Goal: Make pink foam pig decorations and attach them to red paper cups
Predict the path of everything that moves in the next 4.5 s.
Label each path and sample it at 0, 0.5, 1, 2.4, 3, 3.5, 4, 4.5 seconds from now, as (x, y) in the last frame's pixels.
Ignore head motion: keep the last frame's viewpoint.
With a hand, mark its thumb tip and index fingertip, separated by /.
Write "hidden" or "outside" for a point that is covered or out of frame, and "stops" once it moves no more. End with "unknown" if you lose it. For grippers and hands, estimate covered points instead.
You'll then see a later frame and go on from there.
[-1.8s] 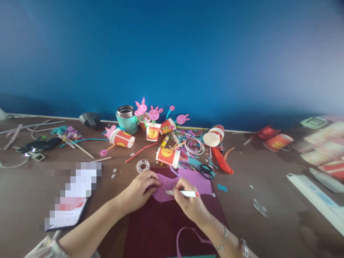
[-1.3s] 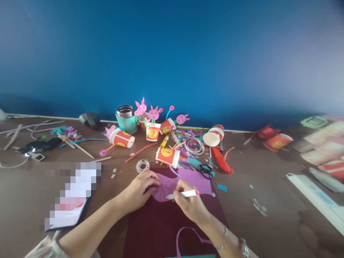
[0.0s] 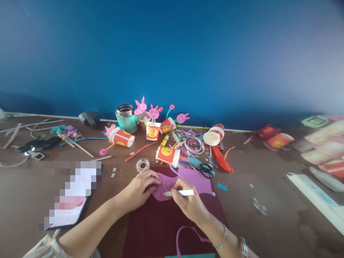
white marker with red end: (182, 193) (183, 194) (194, 187) (193, 190) (191, 190) (192, 187) (192, 188) (195, 188)
right hand: (172, 189)/(177, 196) (173, 190)/(179, 197) (184, 184)/(187, 191) (183, 188)/(187, 193) (182, 187)/(187, 193) (182, 182)/(187, 189) (183, 183)/(188, 189) (186, 186)/(192, 191)

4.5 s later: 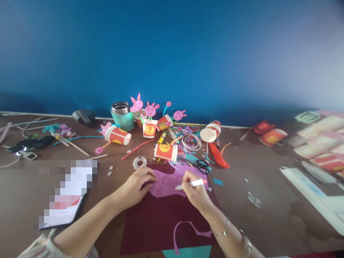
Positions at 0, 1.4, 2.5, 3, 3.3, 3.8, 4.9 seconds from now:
white marker with red end: (191, 184) (189, 184) (190, 182) (190, 175) (188, 170) (187, 175) (186, 175)
pink-purple foam sheet with drawings: (176, 181) (176, 182) (176, 183) (173, 180) (173, 175) stops
red paper cup with stick legs: (166, 151) (166, 151) (166, 151) (158, 160) (159, 147) (157, 152) (157, 152)
left hand: (153, 182)/(159, 182) (153, 183)/(159, 183) (151, 184)/(158, 182) (150, 179)/(157, 176) (152, 179)/(157, 161) (152, 178)/(155, 158) (153, 178)/(157, 165)
right hand: (183, 182)/(188, 187) (181, 182)/(186, 187) (184, 174)/(177, 173) (185, 168)/(177, 175) (182, 165)/(177, 170) (179, 170)/(185, 177) (179, 171)/(185, 177)

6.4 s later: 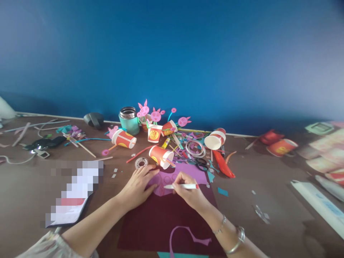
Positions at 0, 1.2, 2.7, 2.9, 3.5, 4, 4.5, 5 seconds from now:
white marker with red end: (182, 186) (181, 190) (181, 190) (190, 177) (196, 179) (194, 181) stops
pink-purple foam sheet with drawings: (177, 178) (176, 177) (177, 178) (176, 181) (179, 188) stops
left hand: (155, 183)/(161, 172) (155, 183)/(160, 172) (155, 183)/(160, 172) (155, 184)/(161, 171) (156, 191)/(163, 181) stops
right hand: (173, 183)/(177, 187) (172, 187)/(176, 192) (172, 187)/(177, 192) (185, 170)/(182, 176) (185, 172)/(190, 180) (185, 176)/(190, 183) stops

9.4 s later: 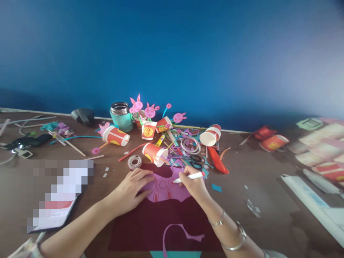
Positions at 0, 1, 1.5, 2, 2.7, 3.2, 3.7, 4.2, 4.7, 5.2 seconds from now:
white marker with red end: (189, 177) (189, 178) (189, 178) (188, 178) (182, 181) stops
right hand: (180, 174)/(185, 179) (180, 175)/(185, 180) (181, 175)/(186, 180) (179, 174)/(185, 181) (172, 176)/(178, 181) stops

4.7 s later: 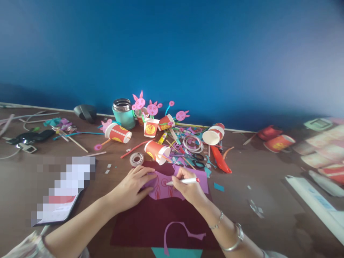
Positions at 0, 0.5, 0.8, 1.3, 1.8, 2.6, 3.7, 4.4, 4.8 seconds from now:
white marker with red end: (183, 181) (183, 180) (183, 180) (182, 180) (182, 180) (185, 178) (188, 174) (177, 173) (190, 166)
left hand: (152, 186)/(159, 177) (152, 186)/(159, 177) (152, 187)/(159, 177) (152, 187)/(159, 177) (152, 187)/(159, 177) (150, 195)/(155, 173) (152, 195)/(156, 172) (144, 183)/(151, 176) (146, 183)/(150, 176)
right hand: (171, 176)/(179, 183) (172, 175)/(179, 182) (172, 175)/(179, 182) (171, 176)/(179, 182) (171, 176)/(178, 182) (175, 173)/(181, 179) (180, 166)/(184, 176) (169, 166)/(172, 174) (185, 157)/(189, 168)

